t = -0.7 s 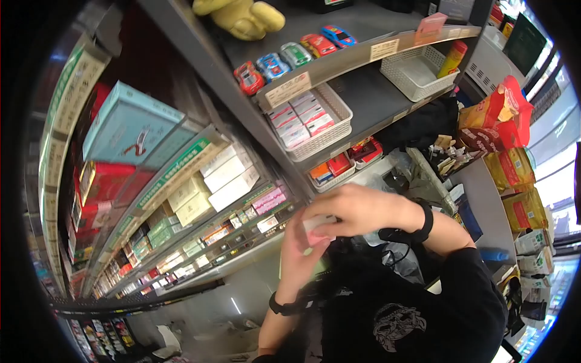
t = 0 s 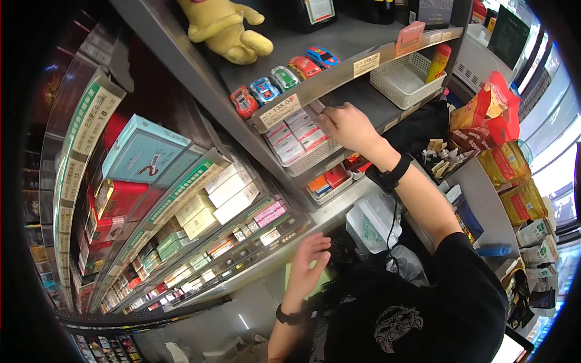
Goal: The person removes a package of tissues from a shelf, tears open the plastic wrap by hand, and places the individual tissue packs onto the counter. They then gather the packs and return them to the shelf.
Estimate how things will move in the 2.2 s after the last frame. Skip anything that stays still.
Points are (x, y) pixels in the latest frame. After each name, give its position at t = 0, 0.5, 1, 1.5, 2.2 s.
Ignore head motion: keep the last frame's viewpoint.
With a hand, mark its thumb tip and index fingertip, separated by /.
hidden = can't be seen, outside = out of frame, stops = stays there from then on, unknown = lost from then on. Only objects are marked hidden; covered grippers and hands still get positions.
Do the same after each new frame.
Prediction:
small pink and white tissue pack: (316, 109) (330, 122) hidden hidden hidden
left hand: (329, 254)/(322, 235) (329, 258)/(331, 244) (311, 308)/(321, 300) (312, 359)/(320, 355) (316, 361)/(324, 359)
right hand: (322, 120)/(325, 120) (363, 169)/(359, 163) (327, 331)/(334, 319) outside outside

